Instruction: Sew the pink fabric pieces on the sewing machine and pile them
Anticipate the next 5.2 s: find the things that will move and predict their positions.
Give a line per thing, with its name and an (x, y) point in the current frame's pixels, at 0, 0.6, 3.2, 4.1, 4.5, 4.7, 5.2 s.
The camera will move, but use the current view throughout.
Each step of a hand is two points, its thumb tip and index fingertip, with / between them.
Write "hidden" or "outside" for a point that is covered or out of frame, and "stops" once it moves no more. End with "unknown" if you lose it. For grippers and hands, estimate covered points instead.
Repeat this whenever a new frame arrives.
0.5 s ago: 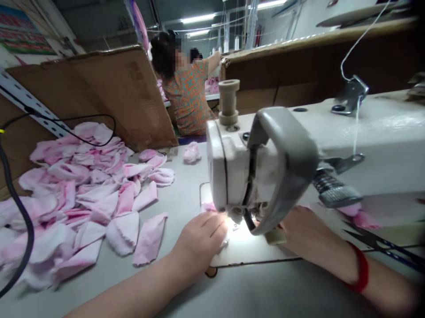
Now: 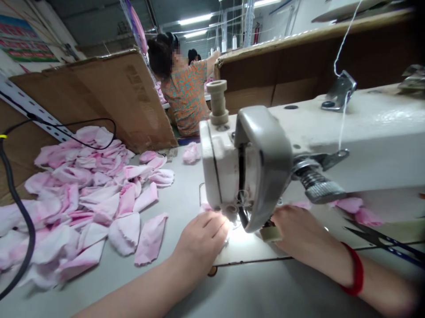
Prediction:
pink fabric piece: (210, 208) (219, 226) (223, 237) (207, 214) (209, 210) (218, 227) (219, 224)
left hand: (225, 231)/(230, 229) (216, 228)/(224, 228) (219, 227)/(218, 239) (222, 232)/(230, 232) (216, 225)/(224, 226) (213, 222)/(221, 225) (220, 224)/(224, 232)
right hand: (261, 221)/(276, 235) (250, 236)/(255, 243) unknown

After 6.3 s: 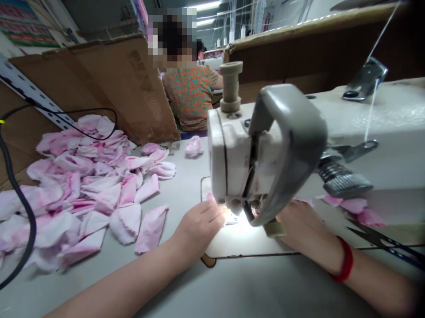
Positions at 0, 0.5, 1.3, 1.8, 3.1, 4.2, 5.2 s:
pink fabric piece: (212, 200) (208, 204) (215, 212) (215, 212) (229, 225) (225, 227) (212, 205)
metal tweezers: hidden hidden (304, 286) (279, 313) hidden hidden hidden
small pink fabric strip: hidden hidden (248, 276) (219, 289) hidden hidden hidden
left hand: (218, 218)/(223, 222) (218, 227)/(229, 222) (255, 286)/(254, 254) (227, 312)/(218, 261) (222, 223)/(222, 225) (223, 220)/(224, 226) (219, 225)/(231, 221)
right hand: (260, 211)/(266, 220) (275, 224)/(276, 222) (308, 298)/(306, 304) outside (260, 217)/(270, 229) (258, 215)/(267, 230) (262, 213)/(268, 224)

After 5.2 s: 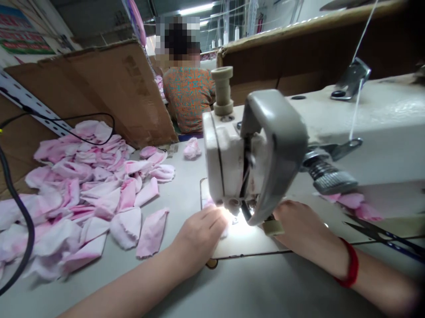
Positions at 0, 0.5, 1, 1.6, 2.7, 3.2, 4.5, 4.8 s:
pink fabric piece: (212, 207) (212, 204) (211, 206) (224, 219) (216, 212) (224, 228) (220, 215) (217, 212)
metal tweezers: hidden hidden hidden hidden hidden (254, 255) (234, 246) (229, 249)
left hand: (219, 226)/(231, 222) (226, 226)/(231, 223) (223, 224)/(227, 226) (216, 222)/(223, 220) (213, 213)/(217, 216) (224, 227)/(229, 226) (214, 214)/(216, 215) (212, 210)/(215, 210)

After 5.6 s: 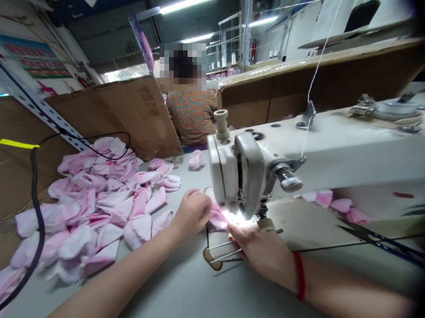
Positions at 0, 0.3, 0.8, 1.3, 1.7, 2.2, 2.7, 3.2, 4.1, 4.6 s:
pink fabric piece: (218, 216) (221, 214) (229, 226) (230, 235) (228, 227) (230, 228) (231, 229) (223, 216) (228, 226) (227, 220)
metal tweezers: (229, 251) (221, 245) (236, 276) (243, 271) (243, 262) (245, 261) hidden hidden hidden (252, 228)
left hand: (215, 211)/(217, 210) (217, 207)/(218, 211) (228, 244)/(227, 243) (230, 232)/(235, 230) (229, 232)/(231, 231) unknown
right hand: (239, 238)/(226, 225) (230, 227)/(223, 225) (240, 250)/(239, 256) (250, 255)/(231, 243) (246, 245)/(237, 245) (250, 247)/(239, 246) (258, 217)/(270, 230) (263, 215)/(267, 222) (268, 220)/(272, 230) (263, 224)/(264, 232)

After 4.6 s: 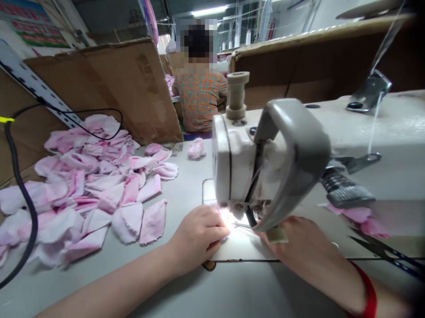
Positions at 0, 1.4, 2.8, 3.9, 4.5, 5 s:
pink fabric piece: (224, 219) (213, 204) (195, 224) (202, 157) stops
metal tweezers: (251, 229) hidden hidden (218, 281) (212, 277) (217, 286)
pink fabric piece: (166, 170) (166, 170) (166, 170) (166, 170) (167, 170) (192, 264)
left hand: (220, 233)/(231, 237) (219, 230)/(231, 227) (179, 233)/(182, 220) (157, 187)/(158, 187) (161, 163)/(166, 167) outside/(175, 299)
right hand: (265, 226)/(264, 235) (262, 223)/(265, 231) (269, 215)/(268, 218) (215, 265)/(219, 273) (211, 262)/(212, 265) (187, 304)/(194, 291)

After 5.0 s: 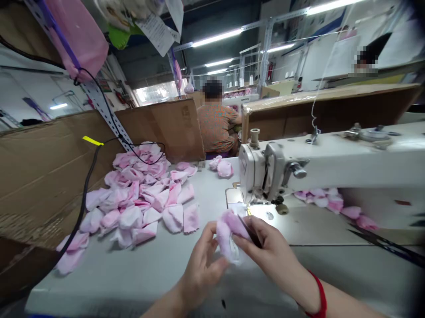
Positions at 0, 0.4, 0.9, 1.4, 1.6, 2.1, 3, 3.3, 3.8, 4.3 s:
metal tweezers: (251, 231) (266, 245) (257, 294) (259, 284) (259, 285) (257, 280) (260, 279) (261, 277) (261, 275) (280, 267)
pink fabric piece: (230, 233) (246, 250) (247, 246) (252, 247) (251, 245) (251, 247) (248, 244) (248, 243) (247, 241) (256, 249)
pink fabric piece: (173, 218) (173, 218) (173, 218) (173, 218) (173, 218) (173, 218) (164, 224) (179, 224) (218, 254) (255, 232)
left hand: (231, 256)/(228, 239) (232, 257)/(233, 263) (244, 245)/(248, 226) (252, 234)/(258, 230) (251, 232)/(259, 228) (254, 228)/(265, 227) (166, 220)/(166, 215) (179, 221)/(183, 218) (215, 260)/(227, 253) (261, 243)/(264, 242)
right hand: (235, 239)/(237, 236) (270, 250)/(270, 245) (264, 285)/(246, 261) (269, 277)/(254, 253) (271, 276)/(256, 252) (268, 272)/(252, 249) (265, 273)/(253, 255) (265, 270)/(253, 254) (263, 268)/(252, 251) (260, 264)/(255, 266)

